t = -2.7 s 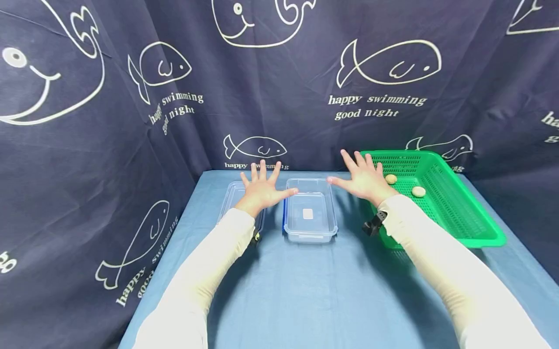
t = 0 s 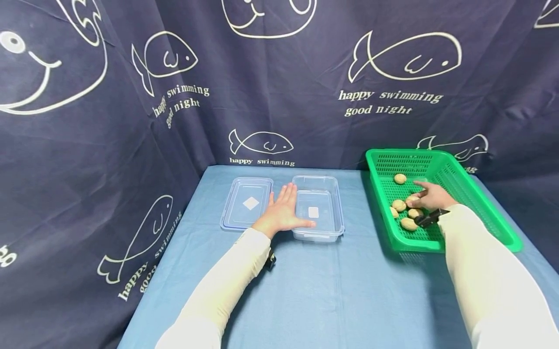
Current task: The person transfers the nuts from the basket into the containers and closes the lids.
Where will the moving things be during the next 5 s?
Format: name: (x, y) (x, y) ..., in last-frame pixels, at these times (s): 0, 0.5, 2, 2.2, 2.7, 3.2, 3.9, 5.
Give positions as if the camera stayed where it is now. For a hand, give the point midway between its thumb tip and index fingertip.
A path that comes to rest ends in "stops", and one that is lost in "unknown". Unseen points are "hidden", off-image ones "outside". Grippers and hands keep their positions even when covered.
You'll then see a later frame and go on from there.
round tan nut: (412, 202) (409, 188) (340, 170) (329, 173) (315, 176) (310, 175) (302, 207) (302, 207)
right hand: (418, 192) (420, 177) (350, 159) (339, 163) (322, 166) (315, 169) (347, 155) (417, 173)

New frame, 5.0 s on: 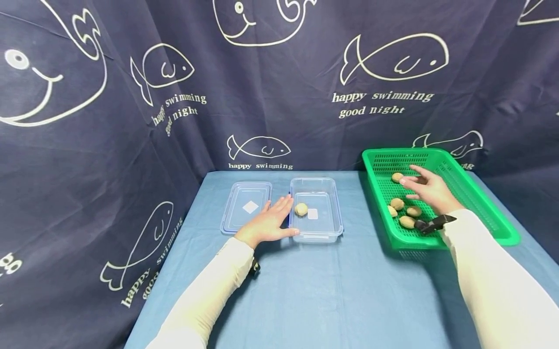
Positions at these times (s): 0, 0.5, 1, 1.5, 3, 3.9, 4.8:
round tan nut: (397, 204) (397, 204) (397, 204) (397, 203) (388, 169) (350, 165) (321, 164)
right hand: (413, 171) (409, 176) (404, 180) (399, 189) (398, 154) (360, 152) (329, 153)

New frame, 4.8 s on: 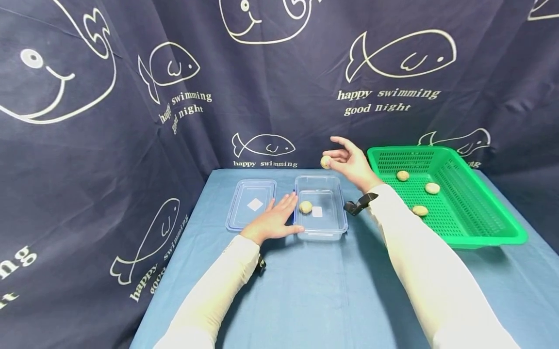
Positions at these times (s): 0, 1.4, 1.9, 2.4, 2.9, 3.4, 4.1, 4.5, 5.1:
round tan nut: (326, 162) (335, 227) stops
right hand: (334, 150) (347, 148) (378, 138) (403, 139) (414, 147) (413, 158) (406, 167) (408, 170) (415, 158)

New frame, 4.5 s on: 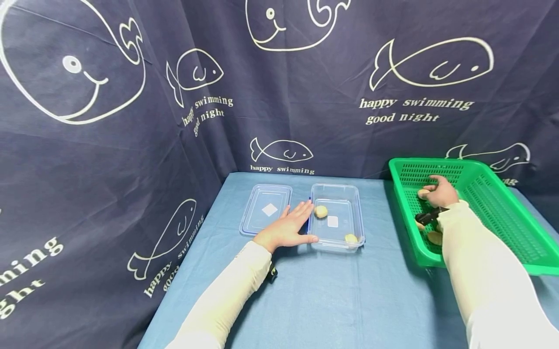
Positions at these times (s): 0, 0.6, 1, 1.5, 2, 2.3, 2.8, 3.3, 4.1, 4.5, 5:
round tan nut: (424, 193) (427, 182) (427, 179) (420, 179) (409, 172) (400, 169) (378, 169) (363, 174) (352, 184) (352, 197) (335, 233)
right hand: (433, 184) (441, 172) (442, 169) (435, 168) (423, 162) (411, 160) (388, 159) (372, 163) (360, 174) (361, 179) (380, 166)

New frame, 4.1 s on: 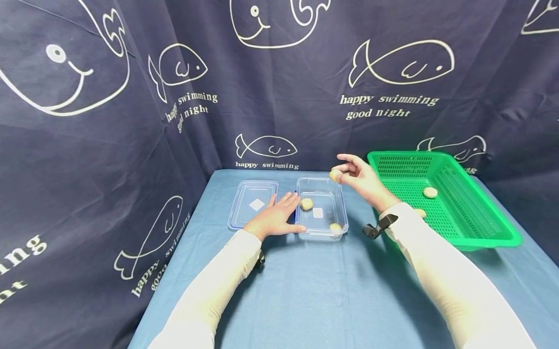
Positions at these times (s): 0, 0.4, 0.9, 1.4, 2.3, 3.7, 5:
round tan nut: (335, 175) (336, 187) (321, 221) stops
right hand: (342, 166) (343, 169) (361, 156) (395, 142) (444, 151) (447, 169) (438, 183)

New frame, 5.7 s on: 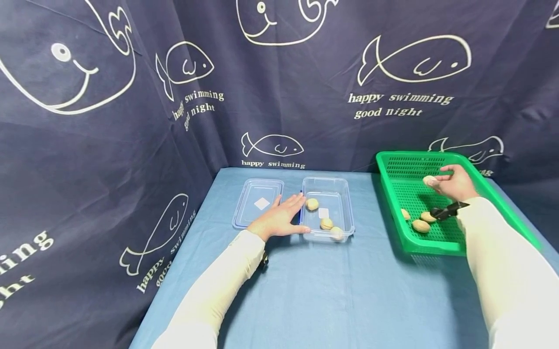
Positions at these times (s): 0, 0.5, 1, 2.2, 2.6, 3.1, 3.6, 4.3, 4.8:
pale beige nut: (430, 181) (419, 174) (404, 171) (352, 183) (316, 229) stops
right hand: (441, 175) (428, 168) (412, 163) (363, 174) (356, 175) (397, 161) (429, 170) (437, 196) (430, 202)

